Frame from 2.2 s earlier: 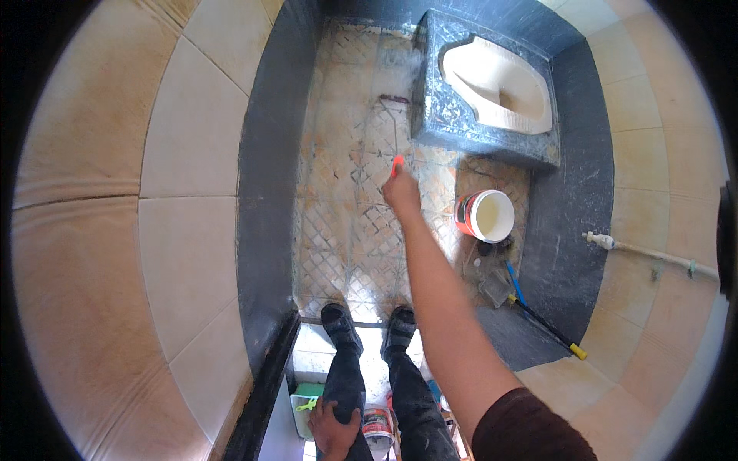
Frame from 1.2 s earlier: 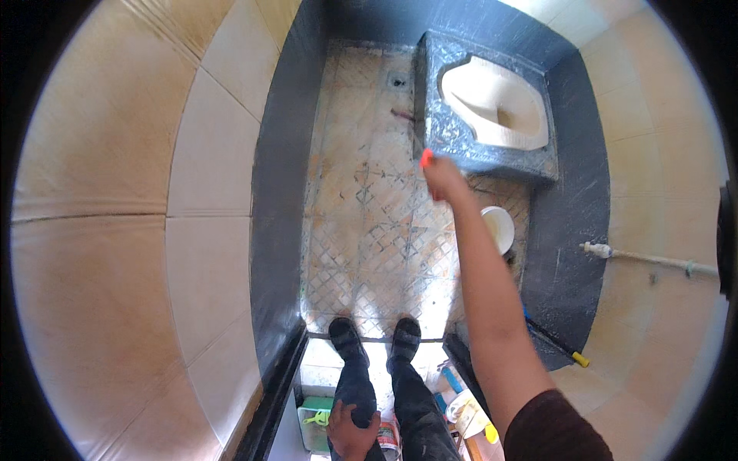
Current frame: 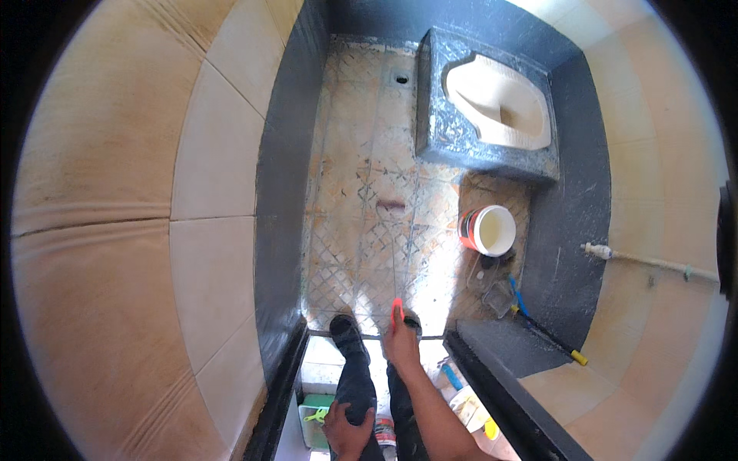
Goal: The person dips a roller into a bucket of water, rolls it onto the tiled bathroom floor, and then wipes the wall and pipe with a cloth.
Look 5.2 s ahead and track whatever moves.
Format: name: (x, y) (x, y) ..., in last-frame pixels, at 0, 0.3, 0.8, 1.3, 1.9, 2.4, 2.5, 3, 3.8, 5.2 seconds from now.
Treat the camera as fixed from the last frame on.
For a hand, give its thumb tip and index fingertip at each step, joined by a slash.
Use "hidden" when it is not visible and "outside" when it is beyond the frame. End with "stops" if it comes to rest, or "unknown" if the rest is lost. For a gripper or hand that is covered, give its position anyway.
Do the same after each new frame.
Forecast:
paint roller with orange handle: (395, 271) (415, 138) (385, 277) (397, 129) (401, 172) (332, 198) (349, 166) (398, 232) (417, 148) (363, 271)
left hand: (373, 414)/(349, 409) (374, 419)/(349, 412) (369, 422)/(344, 414) (367, 424)/(341, 413) (355, 419)/(332, 408) (349, 423)/(325, 410) (352, 422)/(328, 409) (347, 418)/(323, 403) (359, 422)/(332, 402) (357, 426)/(334, 406)
right hand: (392, 319)/(400, 295) (403, 169)/(407, 166) (379, 327)/(391, 298) (400, 149)/(402, 153) (381, 210)/(396, 187) (316, 219)/(332, 211) (326, 188)/(336, 184) (394, 290)/(405, 267) (409, 181)/(413, 172) (348, 322)/(366, 292)

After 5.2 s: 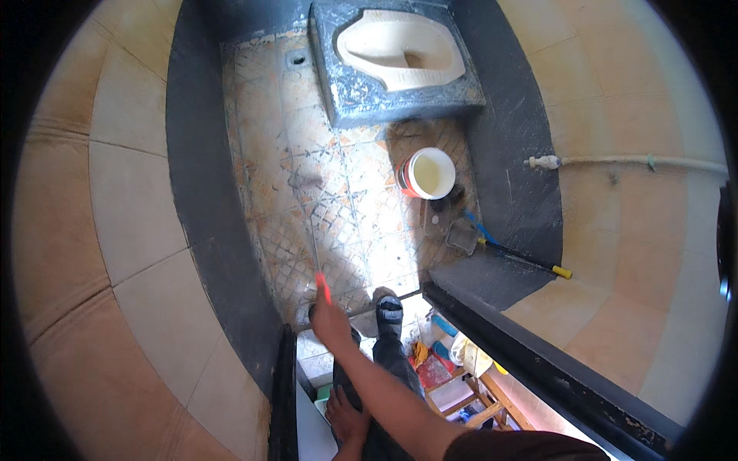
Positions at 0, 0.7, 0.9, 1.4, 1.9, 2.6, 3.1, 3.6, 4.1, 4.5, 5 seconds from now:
paint roller with orange handle: (316, 254) (360, 252) (352, 279) (329, 106) (346, 279) (334, 204) (314, 195) (316, 189) (314, 135) (343, 147) (332, 97)
left hand: (366, 402)/(338, 390) (356, 392)/(330, 380) (360, 394)/(333, 382) (363, 397)/(337, 387) (360, 397)/(334, 386) (370, 401)/(346, 388) (370, 403)/(343, 392) (374, 394)/(345, 385) (370, 393)/(342, 383) (355, 391)/(326, 384) (362, 392)/(334, 384)
right hand: (319, 307)/(325, 272) (371, 304)/(375, 273) (361, 330)/(365, 303) (328, 135)/(332, 127) (360, 328)/(363, 301) (360, 258)/(362, 223) (328, 230)/(336, 205) (324, 243)/(328, 208) (302, 176)/(309, 157) (338, 180)/(343, 176) (321, 127)/(325, 132)

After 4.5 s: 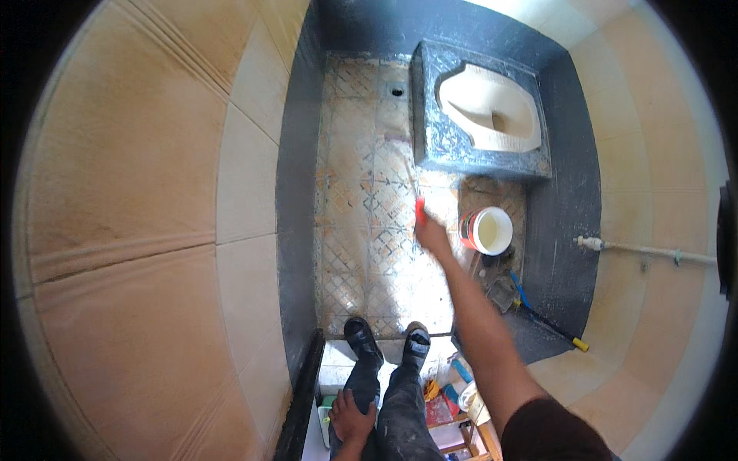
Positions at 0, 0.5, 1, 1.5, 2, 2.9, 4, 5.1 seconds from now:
paint roller with orange handle: (415, 189) (414, 142) (391, 151) (389, 234) (406, 182) (384, 142) (433, 292) (537, 332)
left hand: (369, 406)/(343, 395) (375, 409)/(351, 397) (381, 410)/(356, 401) (392, 411)/(364, 402) (388, 410)/(358, 398) (397, 405)/(367, 392) (387, 417)/(369, 396) (370, 411)/(357, 394)
right hand: (405, 217)/(408, 215) (400, 167)/(402, 171) (353, 185)/(359, 183) (398, 268)/(402, 245) (408, 213)/(411, 197) (388, 164)/(389, 164) (443, 341)/(449, 317) (567, 345)/(570, 344)

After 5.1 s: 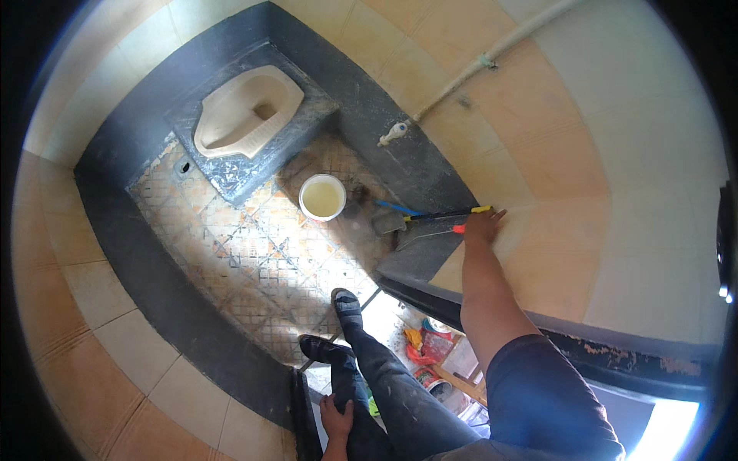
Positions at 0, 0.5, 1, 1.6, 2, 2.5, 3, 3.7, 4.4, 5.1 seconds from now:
paint roller with orange handle: (441, 234) (453, 224) stops
left hand: (352, 402)/(334, 396) (344, 388)/(328, 386) (299, 354)/(285, 349) (282, 332)/(273, 328) (292, 293)/(279, 280) (269, 303)/(247, 290) (271, 313)/(251, 300) (272, 318)/(254, 307) (270, 315)/(254, 303) (270, 311)/(255, 300)
right hand: (478, 223)/(483, 218) (464, 219)/(469, 203) (371, 280)/(381, 271) (370, 242)/(363, 227) (364, 222)/(351, 209) (367, 228)/(357, 211) (363, 223)/(358, 209) (351, 212)/(359, 206) (356, 212)/(362, 203) (351, 220)/(350, 210)

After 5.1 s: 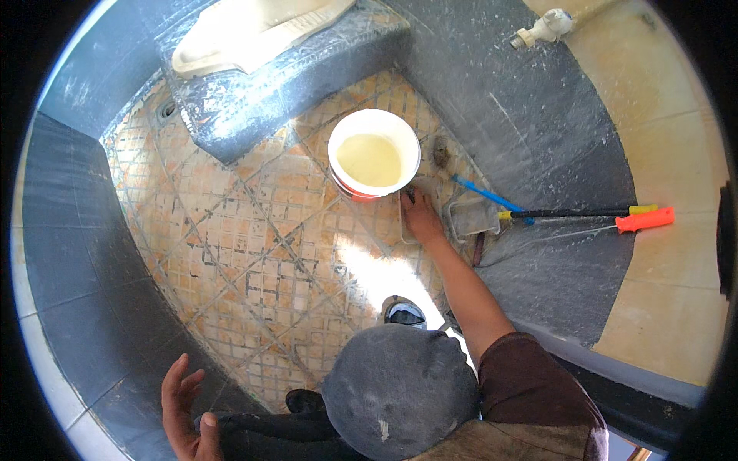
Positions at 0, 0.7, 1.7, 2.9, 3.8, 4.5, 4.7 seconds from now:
dark scouring pad: (409, 194) (416, 192) (425, 186) hidden hidden (420, 190) (414, 196)
left hand: (206, 413)/(184, 365) (203, 418)/(189, 374) (199, 424)/(186, 377) (202, 415)/(186, 372) (212, 417)/(189, 375) (214, 435)/(189, 387) (208, 429)/(186, 384)
right hand: (407, 209)/(405, 193) (408, 197)/(413, 189) (420, 191)/(426, 180) (410, 205)/(413, 193) (420, 198)/(423, 192) (414, 197)/(419, 189) (414, 205)/(418, 196)

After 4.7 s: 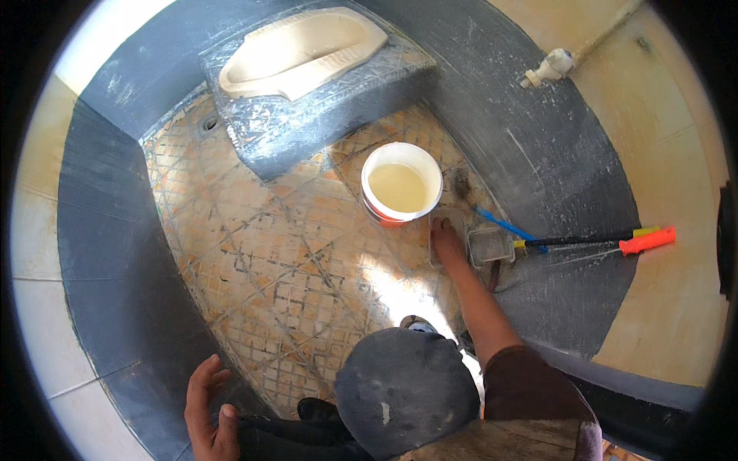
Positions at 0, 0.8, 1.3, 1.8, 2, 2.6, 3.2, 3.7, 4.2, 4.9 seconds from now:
dark scouring pad: (441, 224) (451, 212) (442, 224) (445, 222) (443, 219) (446, 215) (451, 223) hidden hidden hidden
left hand: (233, 401)/(218, 361) (236, 404)/(221, 363) (233, 416)/(216, 373) (236, 403)/(222, 365) (235, 401)/(220, 363) (238, 406)/(225, 367) (238, 401)/(224, 362) (243, 405)/(227, 363) (234, 405)/(221, 369) (249, 404)/(236, 363)
right hand: (440, 232)/(445, 223) (448, 223)/(448, 211) (440, 229)/(440, 225) (443, 225)/(444, 224) (438, 221)/(443, 218) (443, 217)/(449, 211) (442, 223)/(449, 218) (447, 220)/(451, 211) (441, 220)/(445, 215) (442, 229)/(447, 219)

